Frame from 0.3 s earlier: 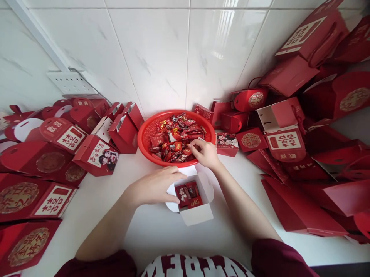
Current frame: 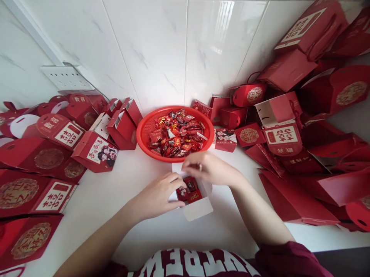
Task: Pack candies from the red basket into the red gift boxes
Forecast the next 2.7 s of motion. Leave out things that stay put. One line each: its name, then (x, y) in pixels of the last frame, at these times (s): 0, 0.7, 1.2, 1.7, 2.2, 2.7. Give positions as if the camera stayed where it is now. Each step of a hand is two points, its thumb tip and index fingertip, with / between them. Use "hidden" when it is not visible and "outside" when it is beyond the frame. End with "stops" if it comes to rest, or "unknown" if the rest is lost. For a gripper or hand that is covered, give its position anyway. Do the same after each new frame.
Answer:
small red gift box with rounded flaps and white interior: (191, 192) (186, 192) (190, 192) (190, 194) (190, 198) (187, 201)
left hand: (184, 204)/(188, 190) (177, 204)/(163, 176) (179, 214)/(175, 180) (187, 218)/(168, 176) (188, 219)/(172, 179) (191, 227)/(183, 183)
right hand: (185, 168)/(185, 174) (195, 151)/(190, 146) (216, 226)/(210, 171) (198, 208)/(202, 174) (203, 205)/(210, 179) (199, 202)/(193, 184)

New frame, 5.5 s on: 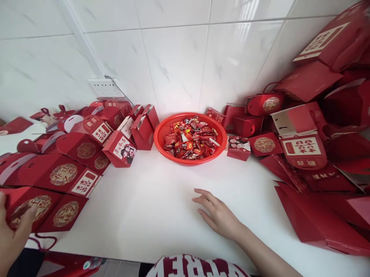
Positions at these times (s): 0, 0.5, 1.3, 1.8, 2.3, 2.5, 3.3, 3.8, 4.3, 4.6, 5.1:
red gift box with oval window: (318, 223) (318, 223) (245, 202) (201, 211) (203, 208) (206, 214) (195, 189) (192, 184) (193, 188) (194, 189) (193, 182)
right hand: (204, 210)/(195, 202) (264, 179)/(260, 170) (254, 218)/(249, 208) (216, 226)/(206, 201) (222, 202)/(212, 197) (223, 203)/(214, 195) (205, 177)/(199, 174) (206, 168)/(194, 163) (197, 176)/(196, 178) (199, 174)/(201, 180) (209, 167)/(209, 173)

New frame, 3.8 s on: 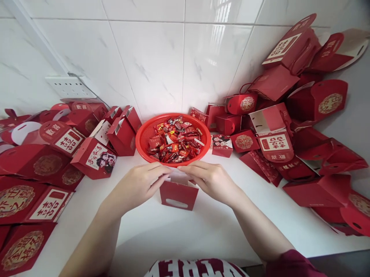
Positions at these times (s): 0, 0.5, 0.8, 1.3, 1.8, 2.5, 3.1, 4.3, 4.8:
red gift box with oval window: (179, 192) (181, 195) (181, 196) (180, 188) (183, 188) (184, 190) (184, 187) (178, 181) (180, 185)
red candy packet: hidden hidden hidden hidden hidden hidden (192, 136) (191, 132) (182, 170)
left hand: (166, 177)/(172, 175) (177, 181)/(178, 182) (179, 180)/(177, 185) (173, 171)/(175, 173) (173, 176)/(185, 168) (165, 177)/(187, 167) (170, 168)/(181, 164) (165, 163)/(176, 159) (171, 162)/(180, 164)
right hand: (192, 174)/(179, 170) (184, 182)/(182, 184) (186, 180)/(188, 185) (195, 171)/(195, 177) (195, 178)/(189, 183) (204, 179)/(192, 180) (198, 172)/(191, 174) (198, 134)/(198, 139) (191, 159)/(184, 151)

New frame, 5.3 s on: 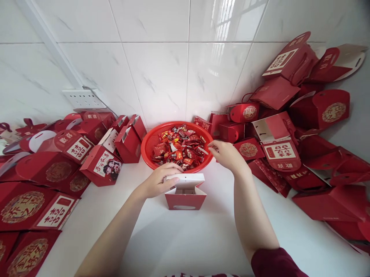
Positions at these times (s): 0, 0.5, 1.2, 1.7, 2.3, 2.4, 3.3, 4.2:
large red and gold snack packet: hidden hidden (182, 151) (179, 155) (188, 161) (191, 160) (190, 164) (193, 168)
left hand: (179, 177)/(185, 178) (180, 178)/(184, 180) (176, 156)/(179, 158) (184, 170)/(179, 174) (189, 174)/(185, 176) (187, 173)/(184, 176) (189, 175)/(181, 185) (183, 184)/(185, 183)
right hand: (211, 148)/(206, 148) (175, 142)/(177, 140) (192, 159)/(197, 163) (188, 163)/(200, 175) (187, 167)/(182, 163) (188, 168)/(182, 164) (192, 161)/(197, 172) (196, 170)/(194, 168)

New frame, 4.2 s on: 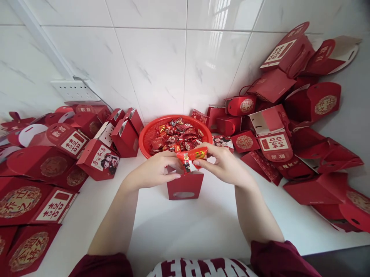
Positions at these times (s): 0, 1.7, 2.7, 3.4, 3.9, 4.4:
red gift box with oval window: (185, 185) (192, 193) (187, 182) stops
orange-red wrapped candy: hidden hidden hidden hidden (182, 132) (185, 124)
left hand: (182, 175)/(184, 174) (179, 192)/(189, 180) (166, 147)/(169, 151) (167, 148)/(166, 152) stops
right hand: (195, 161)/(193, 159) (186, 189)/(182, 187) unknown

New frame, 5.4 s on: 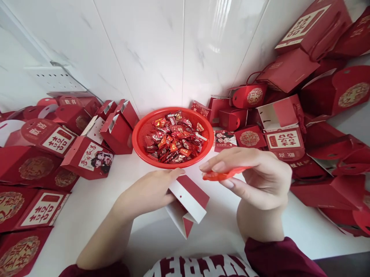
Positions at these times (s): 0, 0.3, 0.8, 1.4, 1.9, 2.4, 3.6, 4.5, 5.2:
red gift box with oval window: (186, 204) (184, 186) (179, 188) (179, 186) (172, 193) (112, 163) (108, 159) (103, 158) (103, 158)
orange-red wrapped candy: (224, 174) (210, 174) hidden hidden hidden hidden hidden hidden hidden
small red gift box with couple picture: (225, 140) (225, 140) (225, 140) (225, 140) (225, 140) (225, 140) (225, 140) (223, 146) (233, 156)
tapered red gift box with couple picture: (88, 158) (88, 158) (88, 158) (88, 158) (88, 158) (88, 158) (71, 149) (71, 161) (71, 161)
left hand: (181, 191)/(186, 182) (175, 178)/(176, 182) (167, 172)/(163, 185) (168, 177)/(173, 183) (158, 191)/(154, 201) (97, 167)/(96, 165) (98, 152)/(84, 145) (173, 149)/(170, 144) (174, 150)/(171, 143)
right hand: (223, 182)/(219, 170) (215, 180)/(201, 171) (183, 172)/(173, 176) (184, 175)/(181, 177) (173, 183)/(172, 188) (209, 164)/(202, 160) (213, 154)/(208, 147) (225, 137)/(223, 140) (227, 149)/(223, 150)

